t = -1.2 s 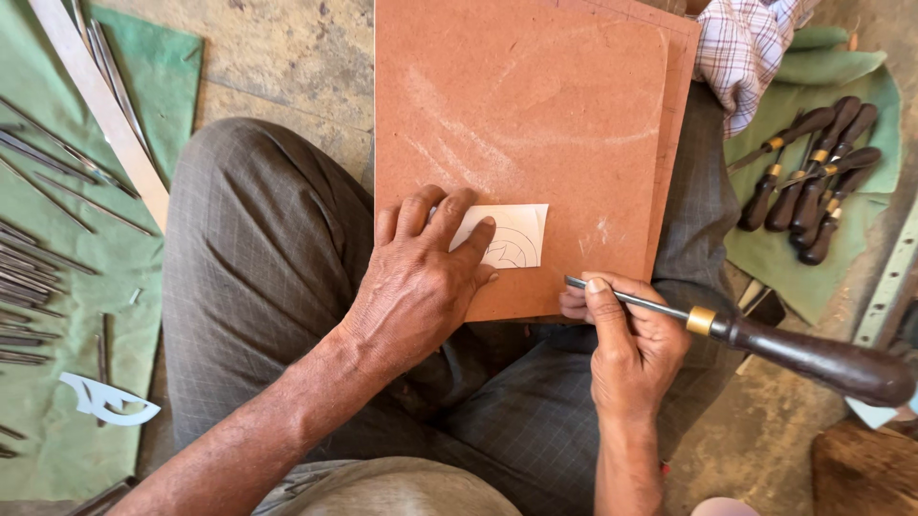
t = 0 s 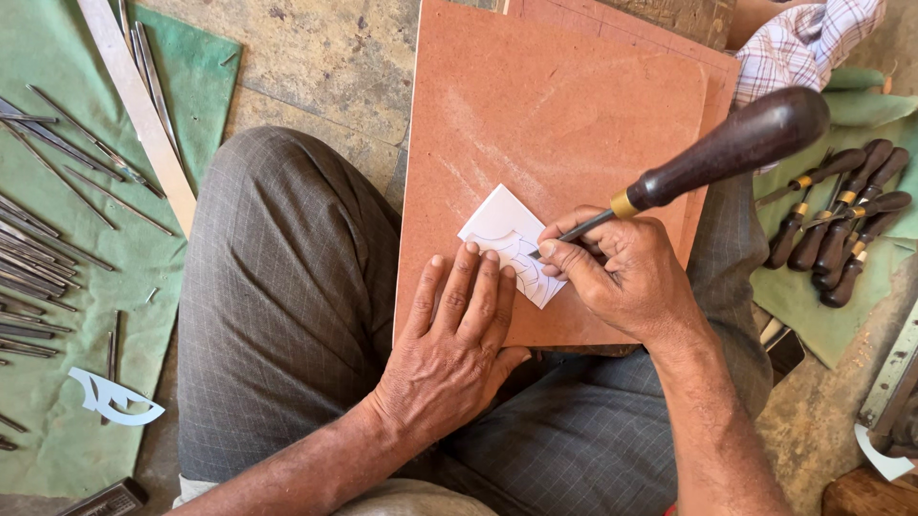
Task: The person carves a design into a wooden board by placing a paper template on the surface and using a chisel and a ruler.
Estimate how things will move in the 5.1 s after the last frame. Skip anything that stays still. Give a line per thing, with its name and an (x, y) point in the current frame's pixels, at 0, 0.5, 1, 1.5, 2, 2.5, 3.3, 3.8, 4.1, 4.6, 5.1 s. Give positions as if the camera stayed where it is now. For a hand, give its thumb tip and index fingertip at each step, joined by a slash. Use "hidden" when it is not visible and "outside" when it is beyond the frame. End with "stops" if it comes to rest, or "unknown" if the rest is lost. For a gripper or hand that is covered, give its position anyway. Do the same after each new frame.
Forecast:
chisel with dark wooden handle: (674, 178) (674, 177) (645, 159) (610, 145) (643, 149) (735, 195) (706, 194) (704, 187) (706, 189) (681, 155) (694, 163)
white paper template with drawn design: (514, 247) (514, 245) (514, 246) (513, 249) (510, 246) (515, 242) (554, 254) stops
left hand: (526, 358)/(504, 270) (523, 354)/(509, 273) (520, 351)/(509, 273) (516, 352)/(508, 274) (517, 349)/(508, 273) (521, 354)/(508, 270) (533, 283)/(537, 235) (537, 285)/(537, 236) (536, 284)/(539, 237) (536, 275)/(536, 237) (537, 273)/(536, 237)
right hand: (553, 245)/(545, 247) (549, 244)/(542, 247) (536, 241)/(531, 245) (529, 247)/(526, 245) (538, 245)/(536, 250) (570, 241)/(563, 239) (568, 237)/(561, 239) stops

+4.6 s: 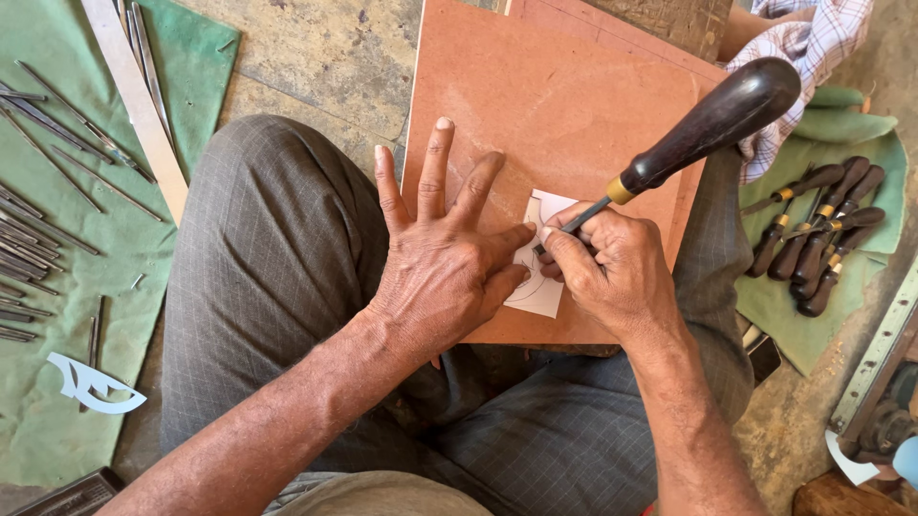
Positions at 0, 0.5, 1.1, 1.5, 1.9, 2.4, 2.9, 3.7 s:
chisel with dark wooden handle: (667, 158) (679, 166) (697, 187) (700, 202) (699, 210) (693, 210) (683, 211) (715, 438)
right hand: (549, 228)/(547, 230) (556, 230)/(551, 236) (564, 237)/(557, 238) (566, 239)/(556, 241) (565, 244)/(553, 245) (561, 248)/(550, 248) (554, 258)/(544, 261) (615, 344)/(612, 328)

